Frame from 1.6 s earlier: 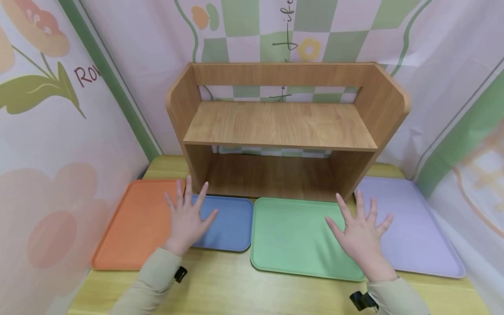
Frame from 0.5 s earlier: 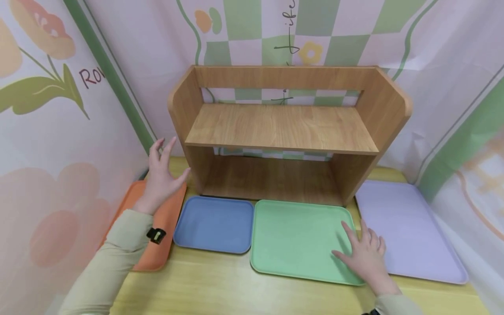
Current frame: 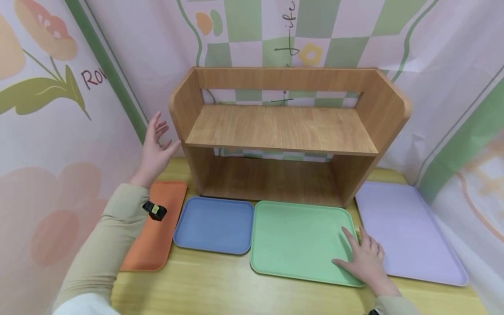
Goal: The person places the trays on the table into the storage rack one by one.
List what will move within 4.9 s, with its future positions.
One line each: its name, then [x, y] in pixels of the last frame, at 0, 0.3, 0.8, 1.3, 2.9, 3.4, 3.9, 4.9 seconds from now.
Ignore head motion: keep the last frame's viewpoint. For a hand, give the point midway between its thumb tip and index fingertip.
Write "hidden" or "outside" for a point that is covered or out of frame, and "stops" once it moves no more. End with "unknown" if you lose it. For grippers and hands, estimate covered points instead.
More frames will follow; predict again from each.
green tray: [306, 242] [306, 242] [306, 242] [306, 242] [309, 240] [309, 241] [310, 240] [304, 224]
left hand: [181, 126] [182, 114] [185, 106] stops
right hand: [348, 243] [348, 243] [349, 244] [349, 244] [369, 239] [372, 240] [373, 237] [376, 223]

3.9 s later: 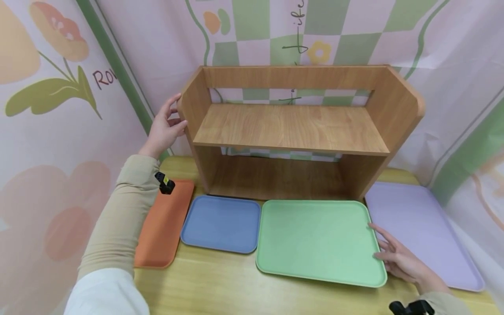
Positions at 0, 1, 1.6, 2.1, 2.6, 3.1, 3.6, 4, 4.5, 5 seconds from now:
green tray: [318, 241] [312, 224] [282, 201] [280, 176] [280, 160] [281, 147] [277, 142] [268, 140] [263, 139] [262, 140]
right hand: [383, 239] [386, 224] [364, 199] [357, 181] [352, 172] [342, 162] [333, 159] [318, 161] [308, 163] [347, 142]

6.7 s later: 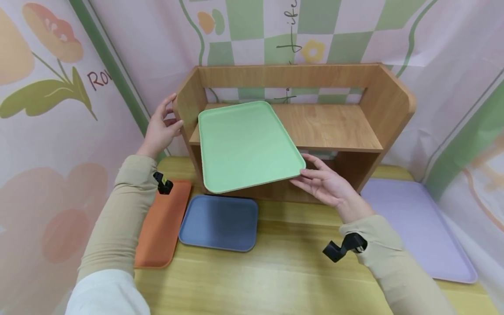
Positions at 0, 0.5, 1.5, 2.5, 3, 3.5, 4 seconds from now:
green tray: [247, 144] [239, 140] [231, 129] stops
right hand: [310, 162] [291, 162] [279, 152] [282, 152] [295, 168] [312, 191] [342, 222]

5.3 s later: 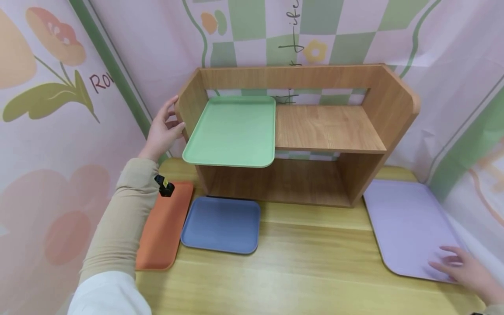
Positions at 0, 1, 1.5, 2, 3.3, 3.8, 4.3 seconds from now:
lavender tray: [415, 229] [416, 230] [411, 229] [404, 227] hidden [407, 231] [408, 231]
right hand: [440, 255] [441, 261] [432, 259] [422, 255] unknown

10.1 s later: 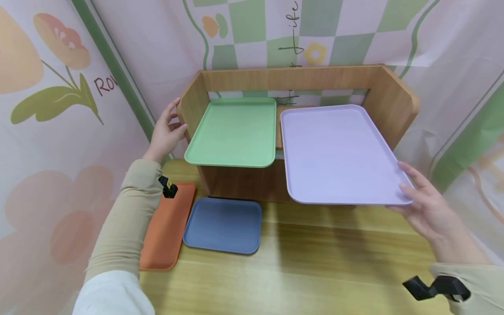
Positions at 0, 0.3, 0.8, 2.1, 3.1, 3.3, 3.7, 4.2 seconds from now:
lavender tray: [339, 154] [337, 155] [337, 153] [329, 137] stops
right hand: [410, 175] [405, 176] [404, 178] [393, 165] [392, 158] [392, 158] [393, 161] [399, 170]

